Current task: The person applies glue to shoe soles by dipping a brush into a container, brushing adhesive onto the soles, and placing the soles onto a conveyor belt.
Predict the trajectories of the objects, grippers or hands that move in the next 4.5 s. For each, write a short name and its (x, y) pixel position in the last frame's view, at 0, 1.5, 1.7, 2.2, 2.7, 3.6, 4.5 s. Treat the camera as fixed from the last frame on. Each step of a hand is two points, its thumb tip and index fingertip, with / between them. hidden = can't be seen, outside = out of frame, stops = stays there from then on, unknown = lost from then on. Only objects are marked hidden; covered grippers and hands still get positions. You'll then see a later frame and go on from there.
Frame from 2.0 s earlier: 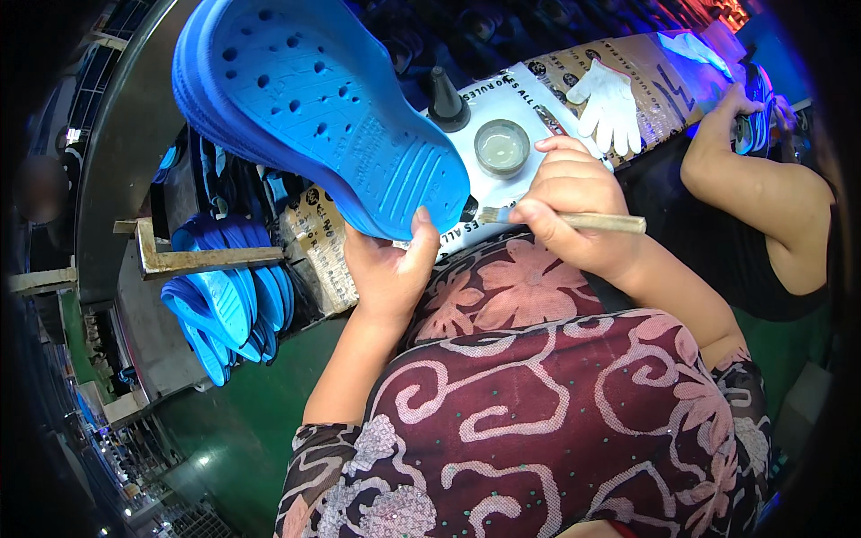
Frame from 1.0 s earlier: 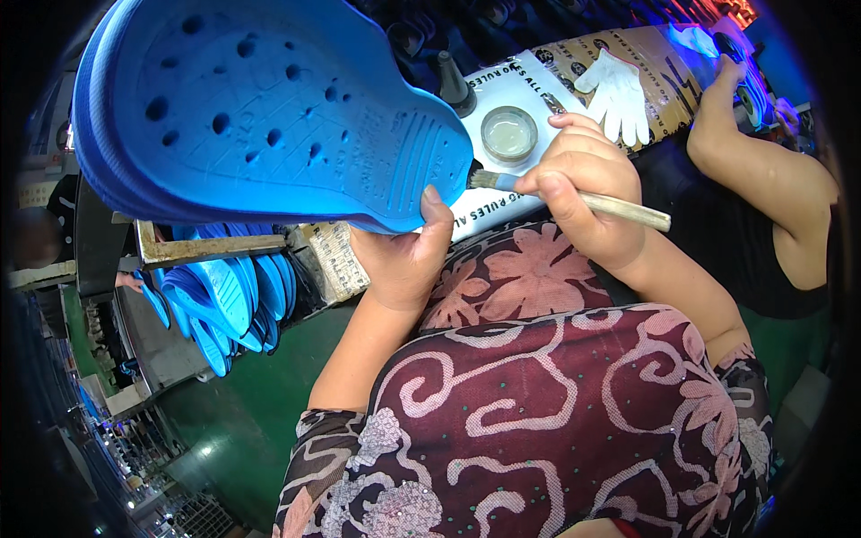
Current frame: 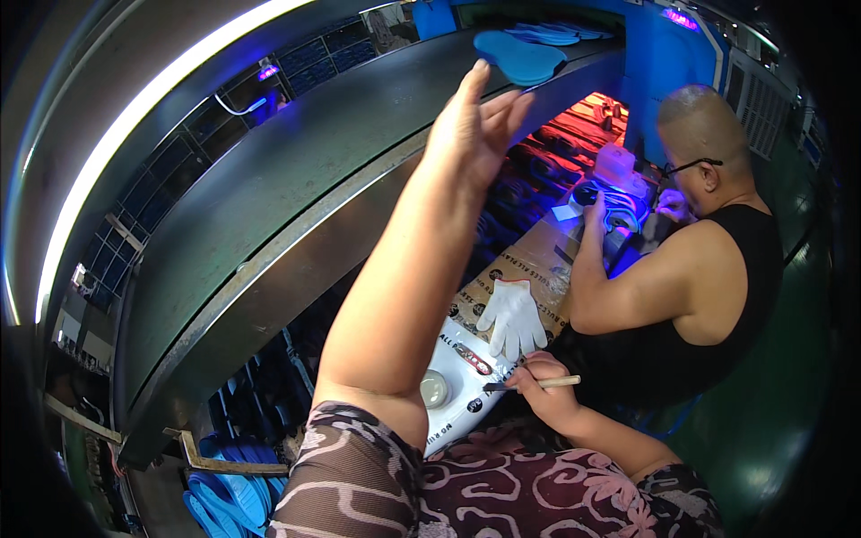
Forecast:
wooden-handled glue brush: (533, 383) (284, 473) (292, 472) (345, 464) (383, 438) (376, 426) (455, 376)
stack of blue soles: (242, 495) (243, 501) (246, 504) outside (316, 500) (278, 468) (273, 471)
stack of blue soles: hidden (236, 480) (243, 480) (299, 501) (329, 465) (305, 452) (299, 464)
left hand: (484, 70)/(505, 87) (220, 488)/(237, 480) (229, 491)/(244, 482) outside/(326, 525) (310, 493)/(328, 479) (302, 485)/(290, 479) (311, 488)/(327, 486)
right hand: (516, 375)/(513, 384) (264, 484)/(303, 481) (278, 490)/(305, 477) (348, 488)/(343, 468) (382, 459)/(378, 446) (358, 447)/(363, 427) (463, 348)/(444, 373)

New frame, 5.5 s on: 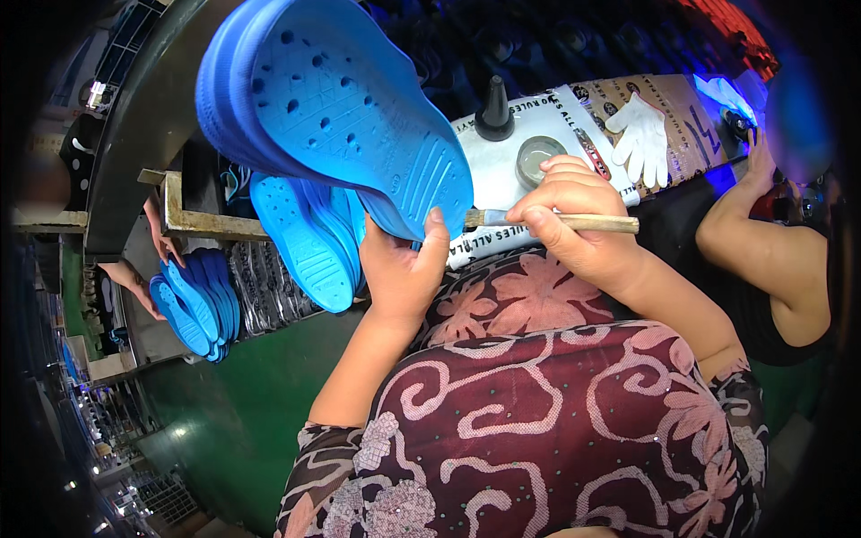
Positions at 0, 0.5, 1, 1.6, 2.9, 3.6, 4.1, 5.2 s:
wooden-handled glue brush: (552, 219) (549, 220) (549, 226) (552, 223) (573, 198) (677, 209) (672, 208) (624, 219)
small bunch of blue soles: (347, 124) (338, 125) (331, 131) (298, 175) (328, 133) hidden hidden hidden
left hand: (437, 212)/(405, 186) (433, 216)/(402, 191) (436, 215)/(404, 190) (441, 208)/(410, 184) (429, 206)/(395, 179) (765, 42)/(733, 28) unknown
right hand: (527, 214)/(527, 217) (522, 216)/(527, 220) (525, 225)/(531, 225) (531, 219)/(533, 219) (551, 182)/(547, 201) (672, 187)/(658, 199) (670, 191)/(654, 201) (617, 199)/(601, 217)

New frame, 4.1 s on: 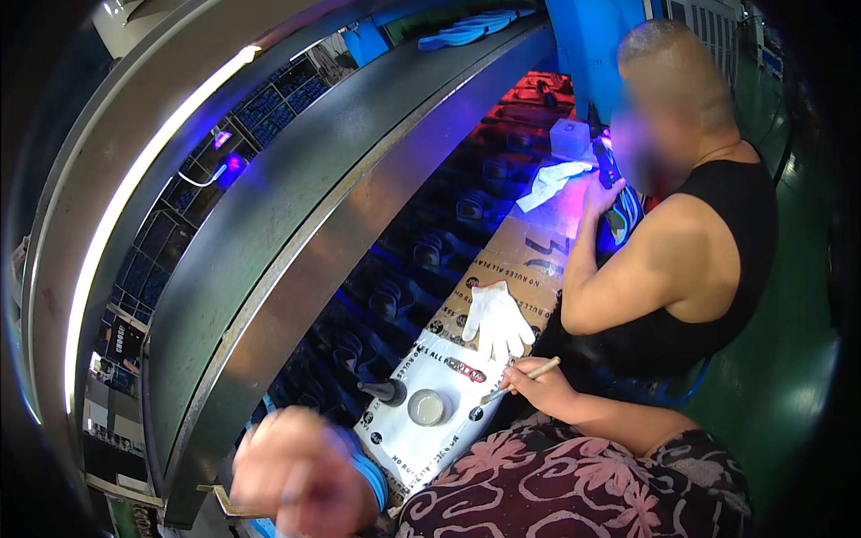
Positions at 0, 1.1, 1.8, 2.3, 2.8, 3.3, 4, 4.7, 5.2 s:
wooden-handled glue brush: (521, 379) (469, 433) (439, 397) (433, 398) (441, 392) (404, 457) (406, 459) (405, 464) (408, 467)
small bunch of blue soles: hidden hidden (315, 514) (306, 517) (309, 474) (306, 443) (308, 448) (307, 451) (314, 450)
right hand: (506, 374)/(505, 386) (452, 428)/(457, 439) (422, 398)/(432, 401) (418, 401)/(428, 402) (425, 384)/(431, 396) (382, 458)/(395, 460) (385, 463)/(401, 460) (384, 469)/(398, 466) (388, 472)/(400, 468)

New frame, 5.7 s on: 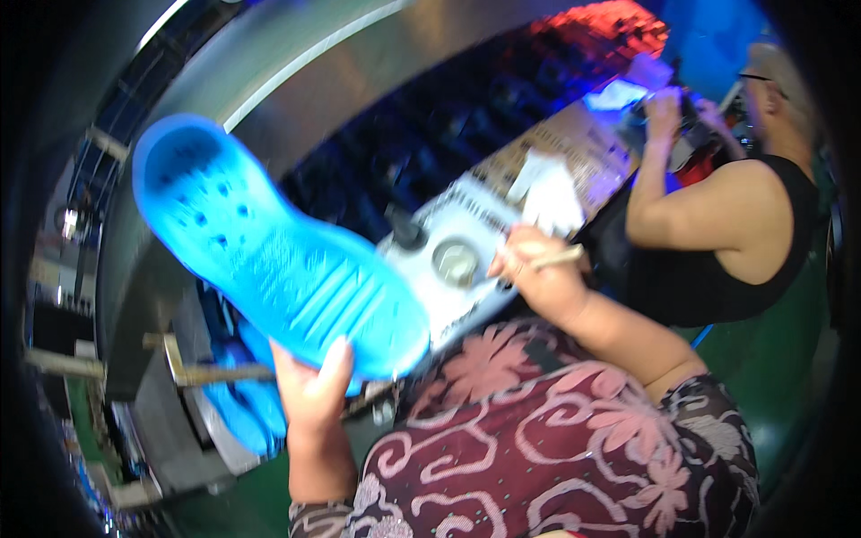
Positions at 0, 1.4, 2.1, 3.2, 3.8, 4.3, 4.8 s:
wooden-handled glue brush: (530, 266) (556, 270) (547, 278) (517, 269) (466, 311) (464, 318) (462, 326)
small bunch of blue soles: (280, 256) outside outside hidden hidden hidden hidden
small bunch of blue soles: hidden hidden hidden (317, 341) (300, 293) (300, 285) (300, 286)
right hand: (498, 255)/(501, 273) (550, 250)/(536, 271) (540, 260)/(531, 282) (507, 245)/(503, 269) (434, 310)/(450, 317) (430, 319)/(446, 321) (431, 331)/(445, 327)

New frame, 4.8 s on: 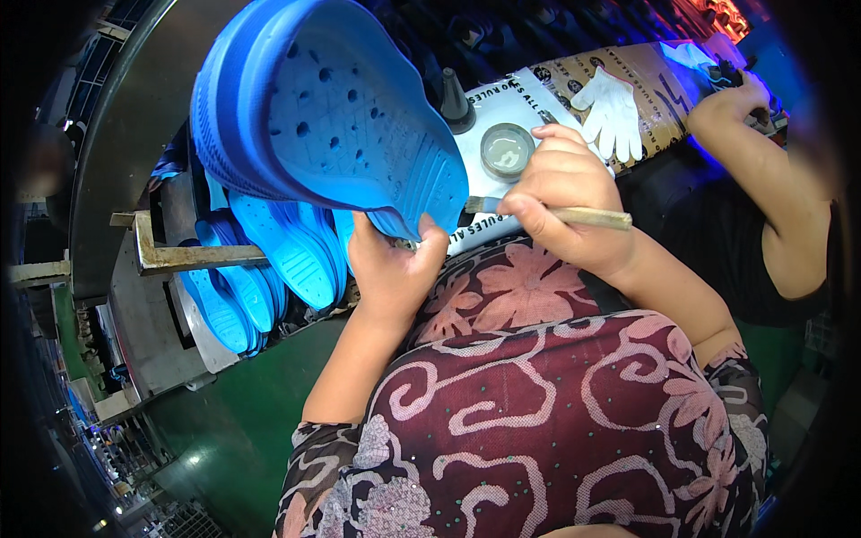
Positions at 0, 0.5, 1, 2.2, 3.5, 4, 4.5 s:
wooden-handled glue brush: (548, 211) (540, 218) (545, 222) (658, 184) (590, 165) (571, 186) (574, 188)
small bunch of blue soles: (336, 121) (315, 142) (351, 187) hidden hidden hidden hidden
small bunch of blue soles: hidden hidden hidden hidden (320, 225) (380, 124) (376, 117)
left hand: (424, 219)/(386, 178) (431, 219)/(395, 184) (430, 224)/(419, 198) outside (334, 258)/(341, 239) (446, 210)/(415, 175) (446, 210)/(416, 174)
right hand: (508, 208)/(522, 209) (500, 217)/(514, 217) (498, 213)/(518, 212) (652, 163)/(641, 178) (585, 140)/(574, 165) (537, 172)/(544, 194) (540, 172)/(554, 189)

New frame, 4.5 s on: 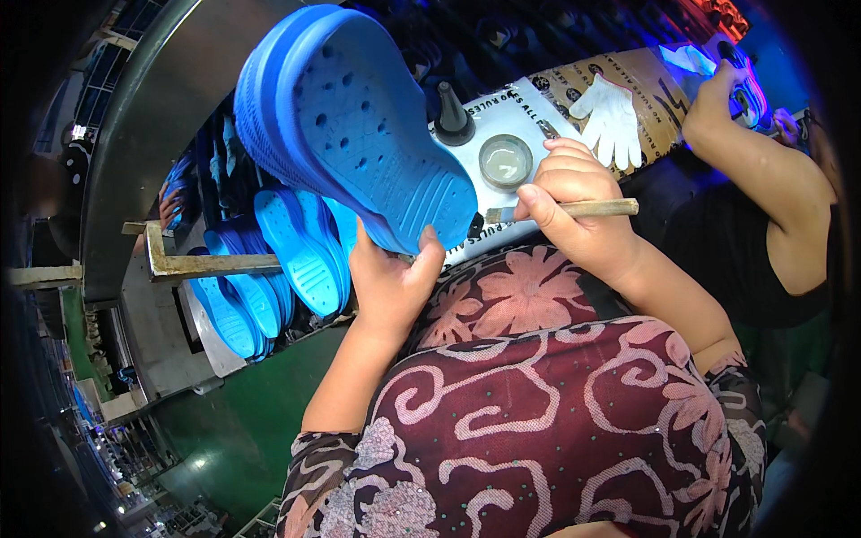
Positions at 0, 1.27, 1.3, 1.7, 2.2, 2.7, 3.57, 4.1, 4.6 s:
wooden-handled glue brush: (561, 211) (552, 222) (550, 223) (546, 223) (627, 198) (670, 208) (583, 190) (583, 185) (607, 184)
small bunch of blue soles: (358, 134) (344, 144) (344, 144) (341, 149) (305, 113) hidden hidden hidden hidden
left hand: (427, 231)/(395, 194) (435, 232)/(409, 213) (436, 232)/(411, 213) (433, 235)/(414, 220) (381, 200)/(345, 156) unknown
right hand: (522, 193)/(540, 211) (513, 218)/(526, 226) (513, 216)/(524, 225) (511, 214)/(523, 223) (594, 173)/(589, 192) (652, 180)/(641, 202) (574, 172)/(558, 197) (574, 174)/(554, 193) (598, 157)/(586, 182)

